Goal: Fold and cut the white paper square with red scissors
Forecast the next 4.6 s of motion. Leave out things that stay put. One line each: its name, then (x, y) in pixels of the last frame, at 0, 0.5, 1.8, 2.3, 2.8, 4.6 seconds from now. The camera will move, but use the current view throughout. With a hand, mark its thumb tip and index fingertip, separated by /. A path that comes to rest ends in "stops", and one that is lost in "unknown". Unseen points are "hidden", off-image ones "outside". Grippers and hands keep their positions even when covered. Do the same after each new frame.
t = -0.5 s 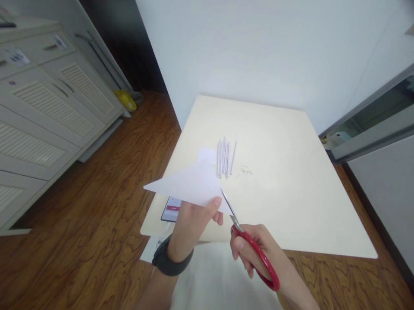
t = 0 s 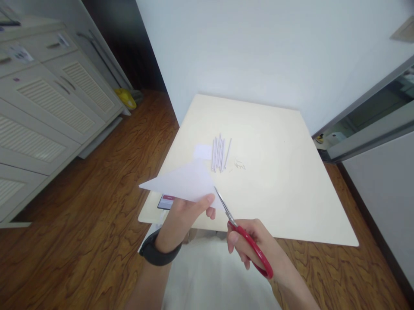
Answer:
folded white paper triangle: (189, 183) (168, 172) (210, 169) (217, 169) (191, 165) (144, 159)
red-handled scissors: (237, 227) (212, 218) (247, 200) (254, 203) (225, 197) (169, 189)
left hand: (212, 194)/(208, 211) (193, 184)/(187, 202) (232, 179)/(226, 195) (239, 180)/(234, 197) (211, 174)/(207, 189) (160, 167)/(154, 177)
right hand: (225, 231)/(231, 253) (203, 222)/(207, 245) (241, 199)/(245, 224) (248, 203)/(256, 231) (217, 197)/(226, 224) (160, 186)/(160, 212)

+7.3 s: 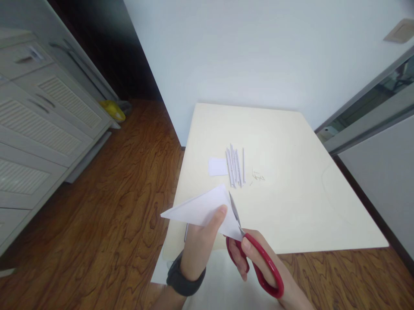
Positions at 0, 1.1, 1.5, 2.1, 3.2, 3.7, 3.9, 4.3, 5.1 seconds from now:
folded white paper triangle: (204, 208) (206, 211) (208, 212) (210, 214) (212, 218) (212, 217) stops
red-handled scissors: (243, 235) (244, 238) (245, 235) (244, 237) (247, 239) (246, 239) (247, 239) (247, 239) (264, 209)
left hand: (221, 206)/(220, 197) (224, 207)/(223, 196) (227, 210)/(229, 215) (226, 211)/(226, 212) (228, 212)/(229, 214) (227, 211)/(227, 212) (228, 211)/(228, 212) (229, 211)/(229, 214) (225, 212)/(222, 211)
right hand: (240, 237)/(246, 266) (240, 241)/(249, 270) (242, 235)/(245, 266) (243, 237)/(245, 277) (246, 239)/(245, 273) (243, 241)/(243, 278) (243, 241)/(245, 279) (241, 240)/(243, 277) (262, 208)/(251, 229)

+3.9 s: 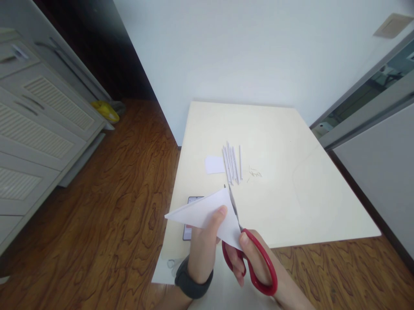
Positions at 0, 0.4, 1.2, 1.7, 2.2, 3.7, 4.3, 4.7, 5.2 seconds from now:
folded white paper triangle: (208, 213) (208, 212) (211, 214) (221, 229) (224, 232) (233, 250) (237, 221) (235, 218) (230, 218)
red-handled scissors: (242, 232) (242, 232) (259, 203) (258, 199) (257, 206) (262, 208) (299, 200) (310, 197) (291, 193)
left hand: (223, 206)/(224, 207) (224, 206)/(225, 209) (221, 207)/(218, 206) (234, 222)/(234, 219) (238, 224)/(242, 227) (241, 241)/(244, 250) (222, 213)/(222, 210) (239, 227)/(235, 234) (237, 233)/(234, 243)
right hand: (238, 234)/(241, 271) (236, 233)/(239, 269) (257, 202)/(247, 223) (259, 200)/(249, 217) (241, 216)/(247, 226) (240, 218)/(247, 222) (270, 196)/(271, 210) (277, 193)/(279, 208) (292, 196)/(263, 206)

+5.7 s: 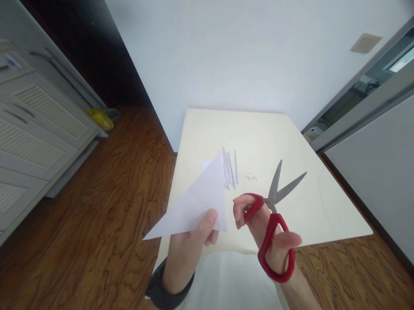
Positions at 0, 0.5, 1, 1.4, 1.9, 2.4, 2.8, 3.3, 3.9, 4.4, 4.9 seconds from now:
folded white paper triangle: (199, 205) (211, 220) (219, 232) (213, 220) (215, 210) stops
red-handled scissors: (270, 209) (260, 206) (257, 217) (264, 222) (254, 242) (254, 242) (253, 240) (253, 239) stops
left hand: (212, 211)/(208, 241) (237, 233)/(228, 249) (230, 226)/(234, 208) (223, 219)/(226, 212) (224, 212)/(217, 196) (228, 213)/(208, 187) (222, 213)/(218, 199) (222, 212)/(218, 203) stops
right hand: (294, 236)/(238, 213) (233, 214)/(240, 220) (238, 231)/(249, 238) (251, 234)/(251, 246) (256, 258)/(242, 266) (253, 252)/(245, 268) (248, 255)/(242, 265) (254, 258)/(243, 265) (252, 251)/(243, 265) (252, 249)/(251, 271) (244, 245)/(257, 276)

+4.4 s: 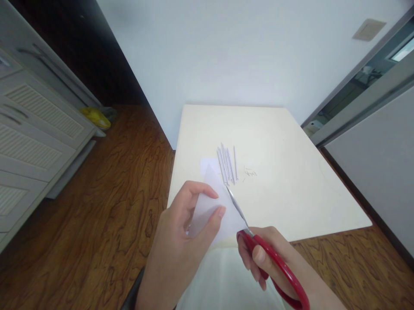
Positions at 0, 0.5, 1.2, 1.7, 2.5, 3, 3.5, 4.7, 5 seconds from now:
folded white paper triangle: (213, 209) (213, 209) (219, 211) (218, 211) (217, 212) (217, 212) (215, 231) (217, 238) (216, 238)
left hand: (217, 209)/(212, 201) (218, 209)/(213, 201) (219, 211)/(216, 204) (220, 212)/(217, 205) (220, 211)/(217, 204) (219, 209)/(217, 204) (215, 205)/(212, 208) (218, 208)/(218, 209) (218, 209)/(219, 208)
right hand: (250, 247)/(249, 268) (241, 243)/(255, 274) (253, 250)/(249, 261) (250, 245)/(254, 262) (251, 243)/(257, 272) (248, 245)/(255, 272) (245, 252)/(258, 276) (247, 239)/(253, 267) (245, 239)/(253, 265)

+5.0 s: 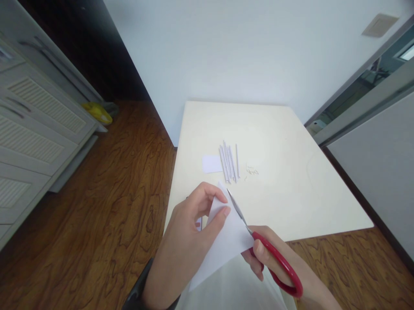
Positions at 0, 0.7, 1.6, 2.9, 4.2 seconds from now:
folded white paper triangle: (222, 238) (220, 236) (221, 232) (228, 247) (228, 249)
left hand: (224, 208)/(224, 208) (225, 203)/(224, 203) (225, 198)/(218, 201) (234, 207)/(228, 221) (231, 201)/(225, 221)
right hand: (253, 240)/(258, 266) (246, 238)/(258, 267) (246, 240)/(256, 270) (251, 242)/(250, 263) (250, 241)/(255, 264)

